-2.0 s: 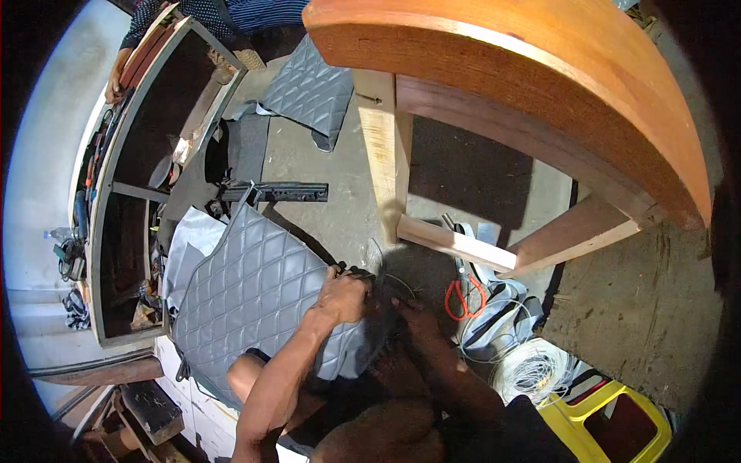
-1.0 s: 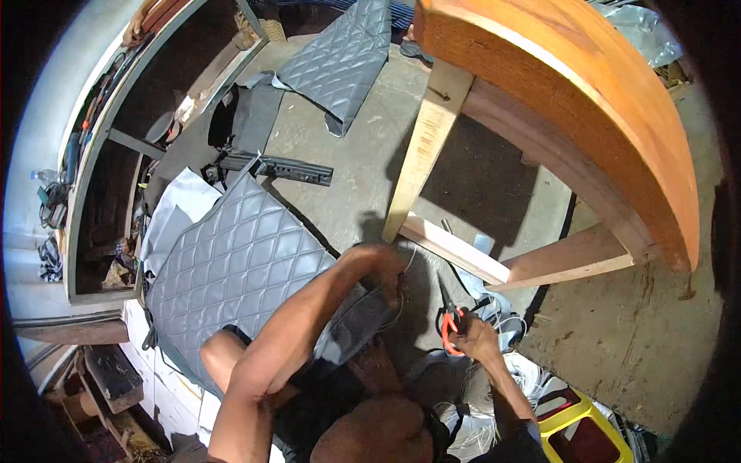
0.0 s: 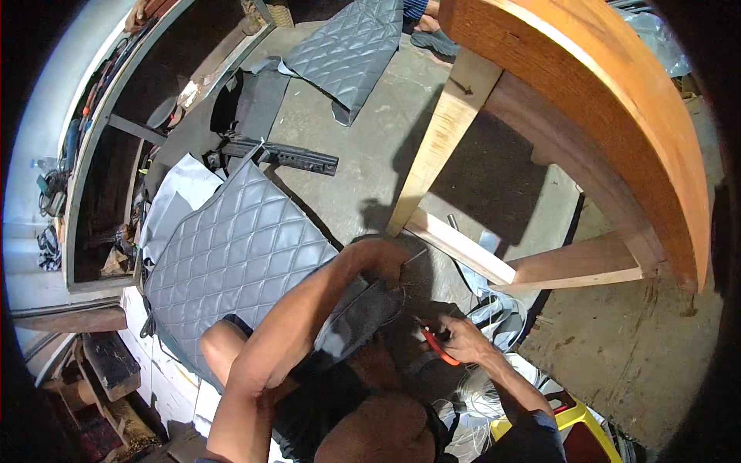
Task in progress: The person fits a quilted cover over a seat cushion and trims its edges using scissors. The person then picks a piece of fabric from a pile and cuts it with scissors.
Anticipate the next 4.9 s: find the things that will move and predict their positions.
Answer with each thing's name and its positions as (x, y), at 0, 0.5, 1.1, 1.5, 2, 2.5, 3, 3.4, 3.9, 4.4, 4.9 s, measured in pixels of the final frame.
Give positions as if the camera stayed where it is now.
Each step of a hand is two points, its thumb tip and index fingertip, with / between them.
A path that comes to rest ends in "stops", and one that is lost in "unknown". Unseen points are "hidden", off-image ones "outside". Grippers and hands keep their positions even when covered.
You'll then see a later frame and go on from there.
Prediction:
orange-handled scissors: (428, 336) (434, 334) (420, 325) (410, 318) (416, 320) (451, 302) (451, 302) (451, 302) (444, 309) (421, 323) (405, 317)
left hand: (392, 293)/(396, 282) (390, 292)/(395, 280) (392, 292)/(401, 281) (393, 296)/(400, 284) (399, 291)/(402, 277) (359, 301)/(363, 264) (356, 293)/(349, 276) (375, 292)/(362, 278) (382, 281)/(378, 263) (383, 279)/(383, 267) (388, 281)/(390, 268)
right hand: (424, 349)/(438, 328) (431, 343)/(439, 331) (416, 336)/(420, 313) (406, 329)/(415, 308) (413, 330)/(416, 306) (394, 317)/(402, 310) (347, 285)/(339, 283) (379, 309)/(374, 305) (454, 323)/(459, 302) (414, 333)/(421, 305) (403, 324)/(403, 302)

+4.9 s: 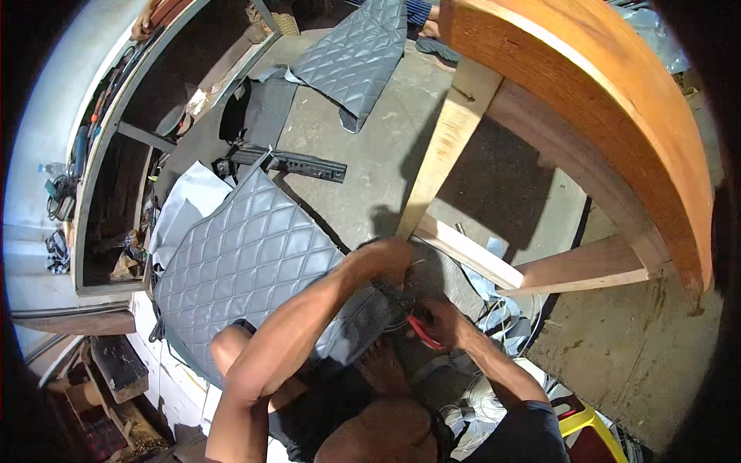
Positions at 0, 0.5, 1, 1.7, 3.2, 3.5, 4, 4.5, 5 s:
orange-handled scissors: (415, 322) (433, 311) (344, 252) (291, 204) (307, 180) (348, 162) stops
gray quilted cover on seat cushion: (258, 275) (263, 269) (263, 275) (258, 266) (260, 263) (261, 266) (263, 274) (257, 270) (248, 263)
left hand: (397, 287)/(400, 274) (381, 237)/(385, 224) (250, 165)/(254, 190) (255, 171)/(252, 171) (254, 167)/(253, 170) (264, 199)/(264, 184) (311, 237)/(309, 228) (304, 226)/(294, 219) (268, 191)/(259, 177)
right hand: (412, 329)/(413, 307) (430, 320)/(432, 297) (335, 264)/(353, 250) (278, 209)/(300, 212) (308, 191)/(320, 181) (337, 244)/(351, 232) (331, 247)/(341, 252) (303, 268)/(332, 256) (306, 265)/(335, 258)

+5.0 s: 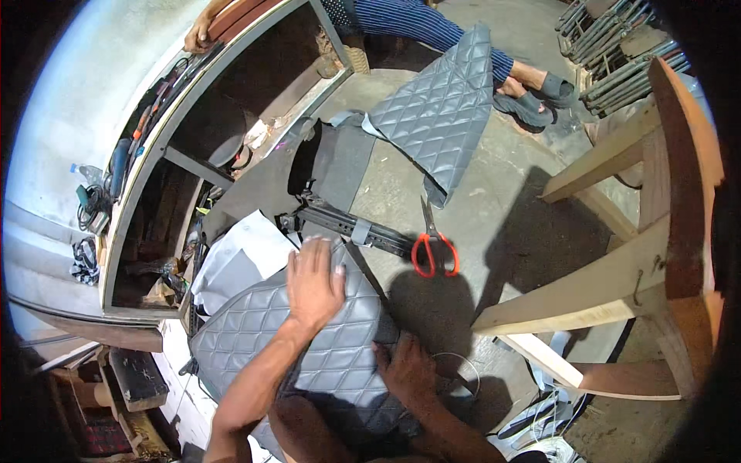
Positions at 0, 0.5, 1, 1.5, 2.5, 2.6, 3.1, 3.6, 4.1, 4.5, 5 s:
gray quilted cover on seat cushion: (310, 338) (297, 357) (302, 361) (281, 371) (285, 358) (287, 355) (286, 358) (286, 354) (278, 353) (283, 353) (282, 349)
left hand: (343, 269)/(333, 249) (317, 260)/(312, 254) (234, 386)/(242, 392) (201, 392)/(222, 383) (384, 418)/(375, 406) (383, 415)/(370, 396) (367, 413)/(362, 390) (343, 400)/(335, 373) stops
right hand: (375, 349)/(403, 341) (383, 343)/(415, 329) (390, 329)/(417, 318) (352, 339)/(388, 328) (387, 386)/(389, 378) (378, 384)/(381, 372) (386, 375)/(386, 362) (378, 365)/(376, 340) (365, 367)/(359, 361) (370, 369)/(363, 362) (374, 368)/(367, 363)

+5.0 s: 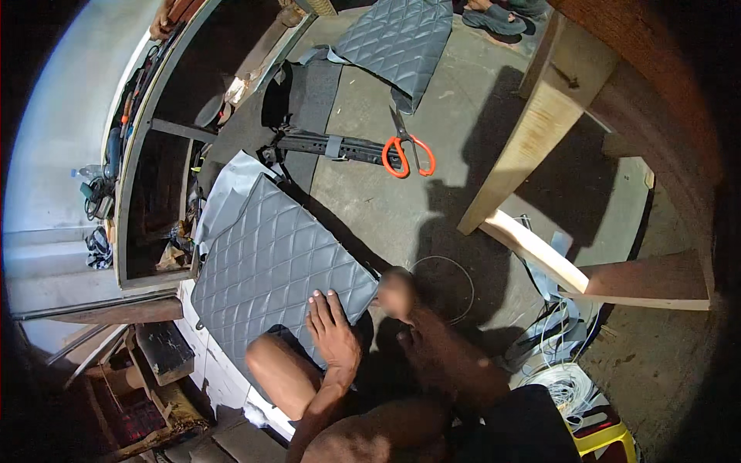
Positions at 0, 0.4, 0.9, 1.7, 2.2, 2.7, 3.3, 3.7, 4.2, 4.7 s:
left hand: (339, 321)/(326, 291) (345, 322)/(327, 292) (347, 320)/(331, 291) (343, 318)/(331, 293) (356, 321)/(333, 293) (361, 323)/(331, 292) (362, 323)/(332, 293) (362, 323)/(333, 293) (362, 322)/(329, 293) (373, 317)/(330, 292)
right hand: (370, 288)/(363, 283) (390, 272)/(391, 265) (409, 355)/(408, 332) (366, 290)/(374, 298) (370, 286)/(382, 276) (373, 281)/(387, 270) (374, 283)/(379, 272) (374, 283)/(380, 272) (384, 290)/(387, 277) (397, 292)/(400, 283)

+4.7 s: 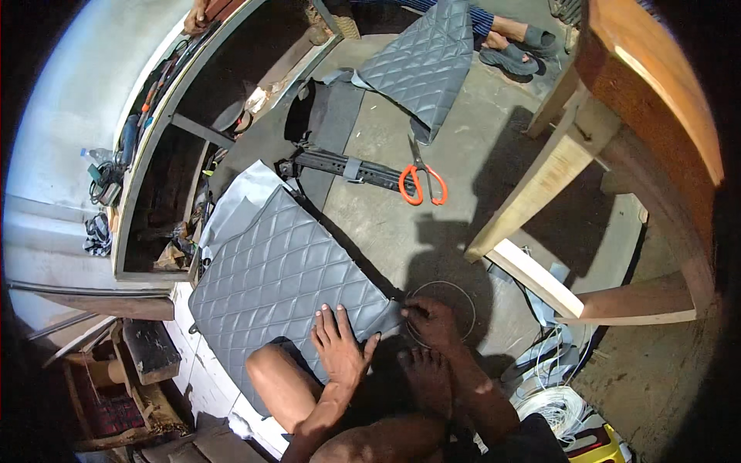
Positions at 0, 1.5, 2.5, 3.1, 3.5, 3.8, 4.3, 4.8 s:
orange-handled scissors: (420, 174) (447, 365) (437, 348) (423, 341) (424, 343) (418, 337) (410, 330) (395, 319)
left hand: (377, 335)/(338, 308) (404, 334)/(420, 332) (405, 335)/(425, 334) (400, 352)/(403, 358) (377, 324)/(369, 308) stops
right hand: (403, 312)/(405, 304) (440, 374)/(452, 342) (433, 357)/(436, 334) (418, 349)/(423, 327) (420, 351)/(424, 329) (414, 346)/(418, 327) (402, 340)/(413, 323) (389, 328)/(400, 316)

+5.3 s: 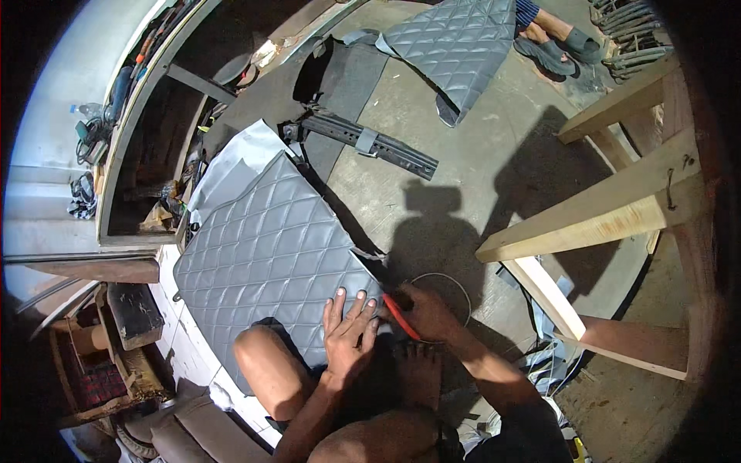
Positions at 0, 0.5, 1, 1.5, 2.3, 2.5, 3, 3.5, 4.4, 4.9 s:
orange-handled scissors: (390, 304) (390, 306) (374, 287) (363, 272) (343, 244) (339, 242) (331, 233) (333, 229) (321, 224) (313, 210)
left hand: (372, 322)/(372, 304) (344, 293)/(339, 268) (339, 284)/(329, 257) (323, 262)/(312, 236) stops
right hand: (384, 312)/(395, 295) (378, 314)/(394, 298) (363, 296)/(379, 285) (351, 282)/(372, 276) (331, 257)/(349, 247) (330, 251)/(351, 246) (324, 241)/(346, 238) (322, 241)/(342, 231) (315, 234)/(333, 233) (305, 221)/(331, 218)

